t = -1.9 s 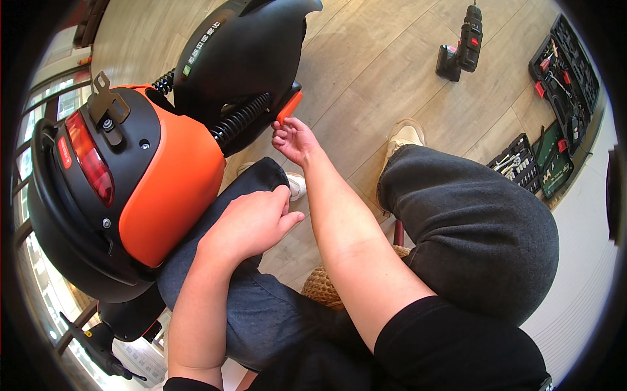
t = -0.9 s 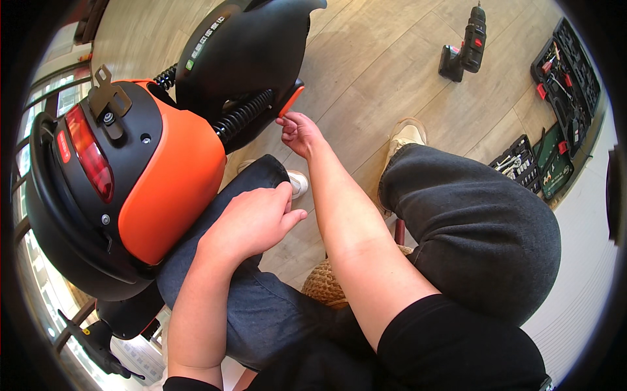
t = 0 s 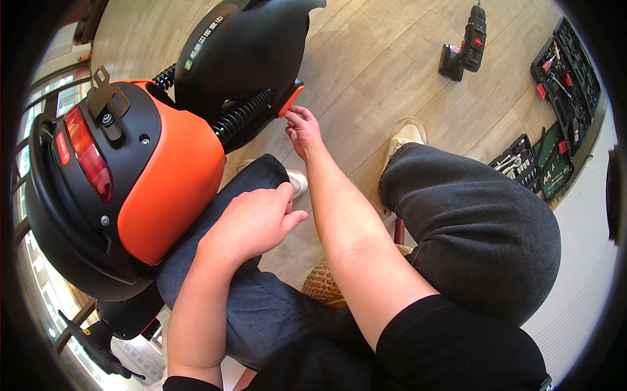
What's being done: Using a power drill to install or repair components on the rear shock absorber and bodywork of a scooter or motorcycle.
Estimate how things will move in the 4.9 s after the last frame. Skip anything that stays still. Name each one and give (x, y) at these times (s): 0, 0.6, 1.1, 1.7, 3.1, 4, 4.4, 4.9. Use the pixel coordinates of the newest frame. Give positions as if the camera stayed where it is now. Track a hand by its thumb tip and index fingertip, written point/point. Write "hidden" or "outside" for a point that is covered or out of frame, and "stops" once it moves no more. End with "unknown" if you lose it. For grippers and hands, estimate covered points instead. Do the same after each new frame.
orange plastic cover: (291, 101) (301, 111) (325, 112) (330, 102) stops
right hand: (285, 111)/(289, 106) (298, 122)/(299, 118) (316, 122)/(318, 119) (323, 111)/(324, 106) (327, 114)/(324, 113) (324, 111)/(318, 110) (328, 114)/(326, 113) (325, 115)/(325, 110)

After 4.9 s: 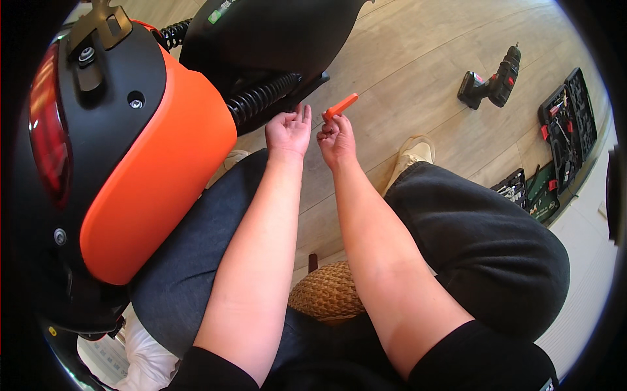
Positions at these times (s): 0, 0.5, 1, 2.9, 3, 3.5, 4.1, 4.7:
orange plastic cover: (342, 105) (309, 97) (311, 94) (310, 99) (311, 94) (307, 95) stops
left hand: (292, 114)/(288, 103) (286, 115)/(287, 105) (289, 108)/(291, 103) (305, 129)/(303, 131) (305, 153)/(299, 144) (293, 127)/(291, 125) (293, 117)/(294, 115) (295, 114)/(289, 121)
right hand: (335, 116)/(335, 110) (301, 108)/(299, 102) (304, 104)/(304, 101) (298, 119)/(297, 112) (298, 116)/(300, 105) (301, 113)/(299, 107) (304, 113)/(302, 107) (333, 126)/(332, 121)

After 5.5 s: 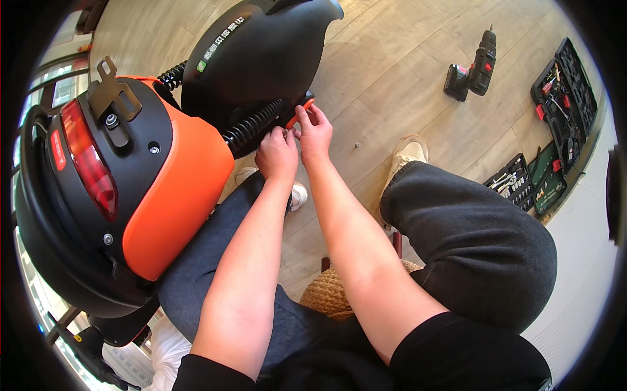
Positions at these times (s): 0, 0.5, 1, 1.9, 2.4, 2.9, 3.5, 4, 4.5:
orange plastic cover: (300, 113) (303, 119) (306, 130) (317, 214) (291, 200) (291, 197) (284, 203) (288, 203) (314, 217)
small dark bolt: hidden hidden hidden hidden hidden hidden (289, 204) (291, 208) (303, 211)
left hand: (290, 132)/(284, 137) (292, 135)/(284, 136) (297, 140)/(290, 135) (307, 228)/(322, 215) (290, 211)/(299, 189) (294, 217)/(299, 189) (287, 213)/(293, 189) (282, 209)/(295, 188) (289, 216)/(301, 200)
right hand: (298, 108)/(302, 104) (302, 113)/(306, 113) (313, 124)/(312, 126) (309, 177)/(295, 159) (291, 192)/(293, 184) (304, 192)/(295, 185) (300, 199)/(290, 193) (304, 205)/(298, 197) (309, 210)/(314, 191)

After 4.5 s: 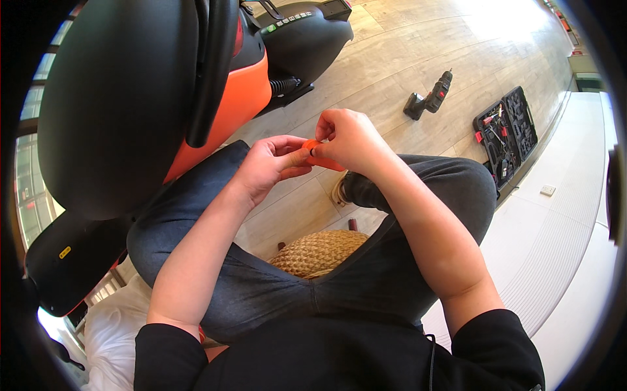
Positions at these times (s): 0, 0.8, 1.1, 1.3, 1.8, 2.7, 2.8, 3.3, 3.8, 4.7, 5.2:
orange plastic cover: (321, 156) (316, 156) (301, 149) (301, 140) (296, 139) (300, 153) (301, 153) (304, 154) (304, 154) (305, 158) (299, 157)
small dark bolt: (312, 152) (302, 149) hidden hidden hidden (304, 125) (303, 127) (302, 135) (306, 135) (307, 139) (297, 141)
left hand: (308, 148)/(311, 145) (305, 147)/(307, 140) (298, 142)/(294, 139) (306, 147)/(299, 134) (310, 146)/(300, 129) (298, 142)/(292, 127) (298, 143)/(292, 127) (302, 142)/(299, 130) (304, 143)/(301, 128) (305, 145)/(304, 132) (297, 138)/(297, 133)
right hand: (319, 150)/(324, 139) (315, 149)/(316, 138) (307, 131)/(316, 125) (332, 109)/(304, 123) (315, 123)/(303, 122) (312, 124)/(304, 117) (311, 127)/(305, 121) (311, 134)/(308, 129) (310, 136)/(317, 128) (309, 140)/(311, 134) (309, 139)/(302, 129)

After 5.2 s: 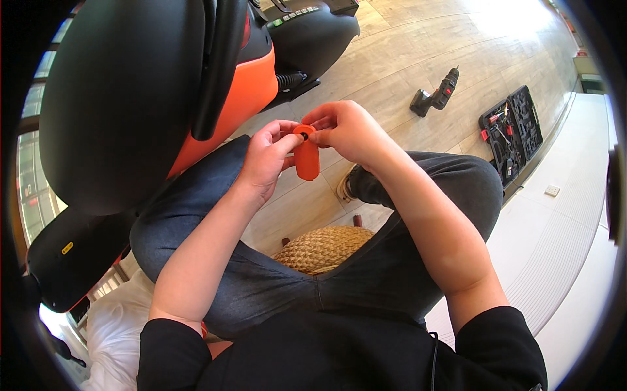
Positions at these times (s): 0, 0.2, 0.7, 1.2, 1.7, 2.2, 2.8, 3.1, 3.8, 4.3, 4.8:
orange plastic cover: (306, 152) (306, 157) (312, 147) (301, 143) (291, 124) (289, 160) (298, 185) (303, 178) (317, 150) (314, 144) (307, 144)
small silver bolt: hidden hidden hidden hidden hidden (334, 133) (334, 133) (334, 133) (333, 132) (333, 131) (318, 124)
left hand: (303, 133)/(303, 128) (302, 136)/(303, 133) (310, 136)/(304, 124) (304, 130)/(298, 119) (298, 124)/(294, 108) (294, 137)/(293, 135) (296, 186)/(293, 179) (303, 181)/(300, 173) (314, 148)/(314, 133) (319, 139)/(315, 121) (314, 136)/(310, 120)
right hand: (315, 135)/(309, 124) (310, 141)/(306, 132) (312, 120)/(304, 120) (307, 125)/(303, 116) (322, 115)/(303, 98) (344, 87)/(337, 86) (323, 138)/(328, 140) (332, 146)/(346, 141) (328, 106)/(327, 104) (338, 134)/(333, 131) (323, 128)/(325, 122)

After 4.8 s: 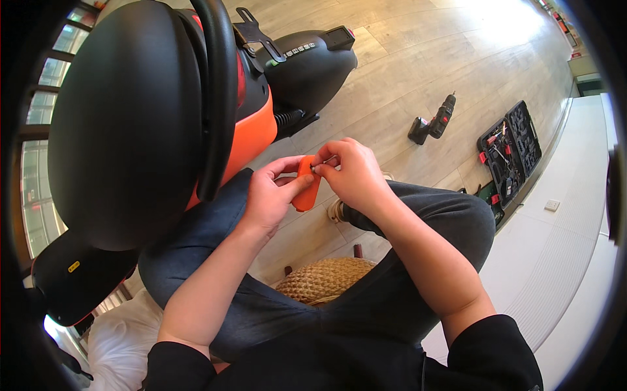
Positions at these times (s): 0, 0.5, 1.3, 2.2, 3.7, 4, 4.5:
orange plastic cover: (307, 184) (310, 184) (301, 188) (312, 191) (310, 186) (309, 180) (319, 181)
small silver bolt: (315, 167) (323, 164) (334, 160) (320, 175) hidden hidden hidden
left hand: (313, 177)/(309, 160) (316, 180)/(314, 162) (298, 174)/(301, 169) (317, 181)/(310, 169) (316, 182)/(312, 165) (318, 178)/(316, 161) (320, 176)/(312, 158)
right hand: (322, 168)/(323, 162) (322, 168)/(325, 155) (333, 156)/(321, 153) (328, 170)/(324, 166) (322, 169)/(324, 161) (322, 165)/(321, 158) (325, 164)/(323, 156)

